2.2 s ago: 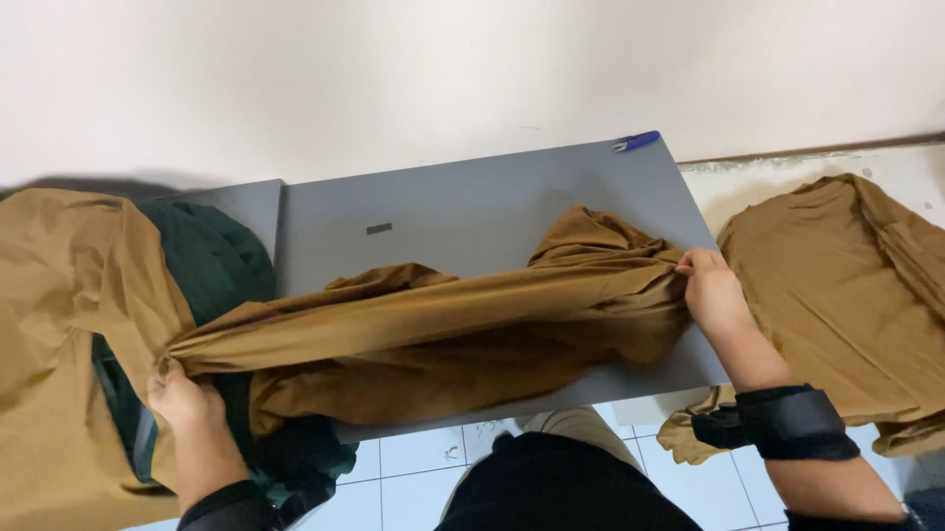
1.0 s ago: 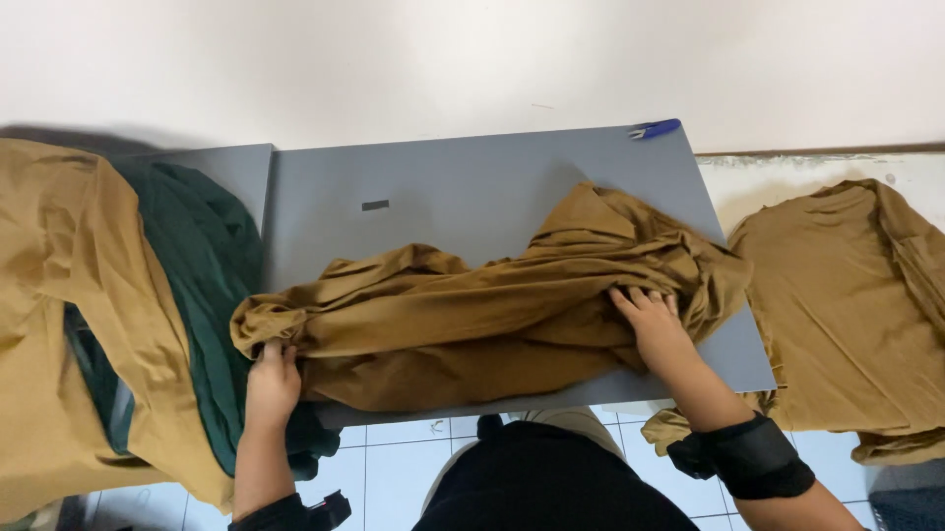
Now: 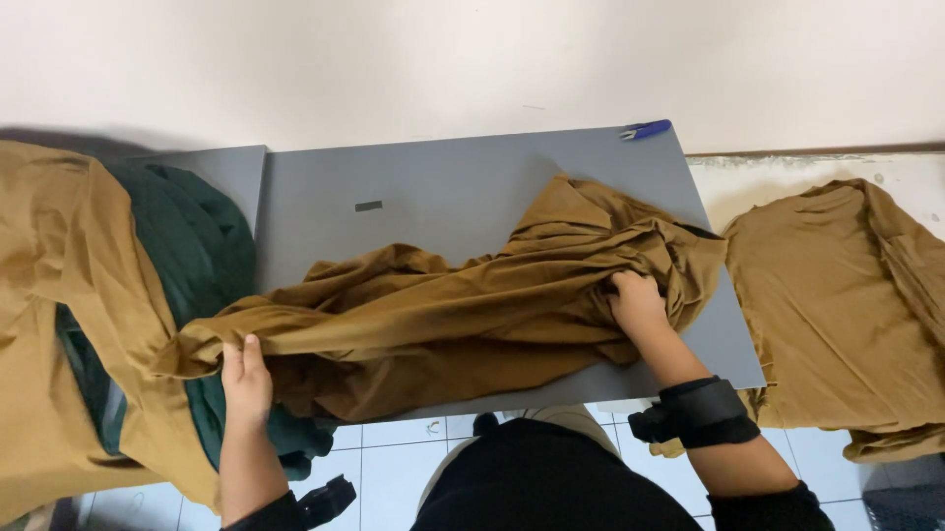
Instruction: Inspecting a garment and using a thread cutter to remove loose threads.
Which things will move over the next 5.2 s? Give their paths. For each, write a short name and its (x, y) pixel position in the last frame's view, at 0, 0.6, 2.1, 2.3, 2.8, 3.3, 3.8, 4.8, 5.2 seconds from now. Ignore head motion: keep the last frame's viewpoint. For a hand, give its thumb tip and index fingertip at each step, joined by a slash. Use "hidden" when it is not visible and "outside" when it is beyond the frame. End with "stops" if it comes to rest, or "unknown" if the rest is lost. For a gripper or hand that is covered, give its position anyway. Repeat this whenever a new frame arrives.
brown long-sleeve shirt: (465, 317) (481, 319) (473, 313) (482, 334) (508, 326) (500, 311) (494, 313) (489, 311) (490, 321)
left hand: (250, 337)/(248, 329) (204, 328)/(199, 352) (520, 359)/(524, 341) (623, 394)/(616, 363) (571, 361)/(565, 324) (557, 350)/(555, 316) (567, 352)/(558, 316) (531, 333)/(520, 301) (561, 342)/(548, 329)
right hand: (612, 295)/(613, 285) (777, 297)/(773, 304) (652, 352)/(654, 351) (644, 360)/(640, 363) (687, 368)/(682, 354) (622, 370)/(626, 363) (624, 348)/(630, 353) (824, 345)/(813, 347) (708, 428)/(715, 400)

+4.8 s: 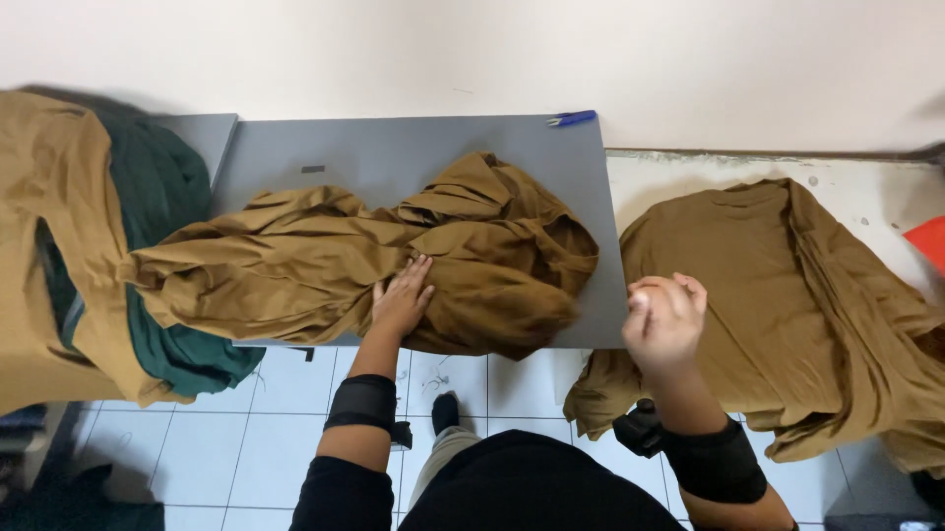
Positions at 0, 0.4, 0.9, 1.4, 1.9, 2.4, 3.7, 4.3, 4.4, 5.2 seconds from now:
brown long-sleeve shirt: (391, 263) (376, 263) (378, 263) (384, 265) (384, 261) (383, 261) (372, 261) (370, 252) stops
left hand: (429, 286)/(424, 257) (441, 289)/(434, 278) (459, 333)/(452, 327) (461, 294)/(461, 297) (470, 297)/(467, 292) (437, 332)/(437, 326) (485, 320)/(494, 281) (421, 291)/(424, 253) (421, 288)/(426, 252) (422, 282)/(427, 254)
right hand: (642, 288)/(636, 292) (539, 363)/(554, 341) (511, 338)/(519, 332) (510, 338)/(520, 315) (501, 330)/(505, 316) (556, 285)/(541, 284) (515, 311)/(520, 302) (619, 298)/(622, 305) (628, 291)/(627, 304) (595, 280)/(600, 278)

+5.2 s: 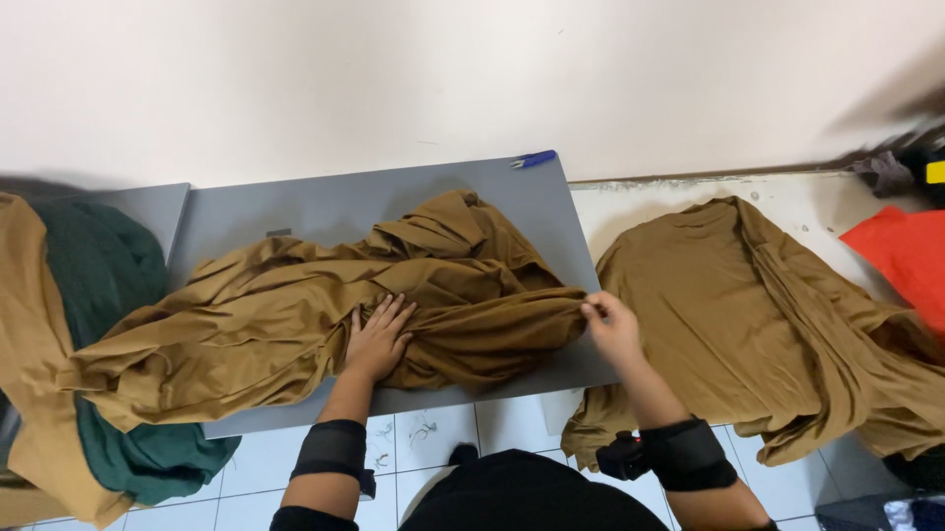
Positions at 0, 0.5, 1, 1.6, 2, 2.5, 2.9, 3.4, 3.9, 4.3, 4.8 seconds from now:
left hand: (410, 333)/(412, 303) (416, 317)/(422, 296) (510, 351)/(509, 347) (443, 330)/(446, 329) (459, 331)/(460, 332) (436, 332)/(441, 328) (512, 336)/(507, 304) (490, 306)/(486, 305) (481, 333)/(464, 333) (480, 338)/(466, 349) (492, 342)/(485, 341)
right hand: (585, 310)/(589, 308) (598, 351)/(597, 349) (547, 363)/(539, 341) (578, 326)/(570, 319) (529, 342)/(528, 334) (576, 315)/(580, 319) (561, 321)/(558, 320) (563, 332)/(563, 326) (587, 295)/(595, 296) (560, 294)/(560, 298) (535, 346)/(533, 343)

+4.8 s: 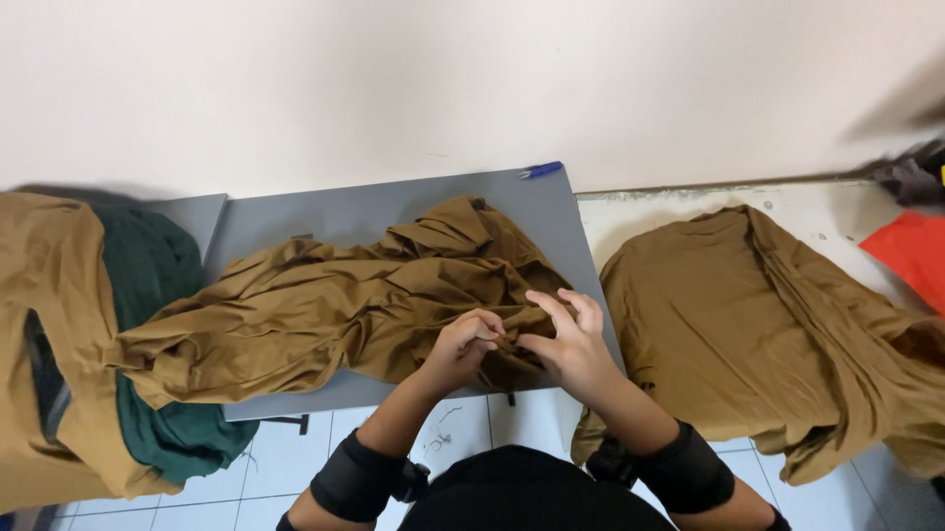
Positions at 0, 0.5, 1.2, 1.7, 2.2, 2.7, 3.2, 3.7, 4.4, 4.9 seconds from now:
brown long-sleeve shirt: (369, 307) (366, 310) (366, 308) (380, 295) (400, 286) (397, 309) (382, 307) (381, 302) (376, 284) (389, 295)
left hand: (494, 342)/(487, 341) (523, 374)/(521, 317) (470, 332)/(500, 308) (471, 322)/(501, 299) (613, 393)/(600, 361) (550, 349)/(556, 350) (548, 396)/(545, 341) (519, 357)/(520, 321) (499, 351)/(512, 318) (522, 349)/(529, 317)
right hand: (534, 345)/(533, 342) (560, 352)/(557, 349) (653, 412)/(643, 392) (631, 412)/(625, 392) (615, 365)/(614, 362) (625, 377)/(626, 358) (668, 368)/(671, 366) (647, 438)/(660, 440) (581, 406)/(570, 387) (625, 421)/(615, 388)

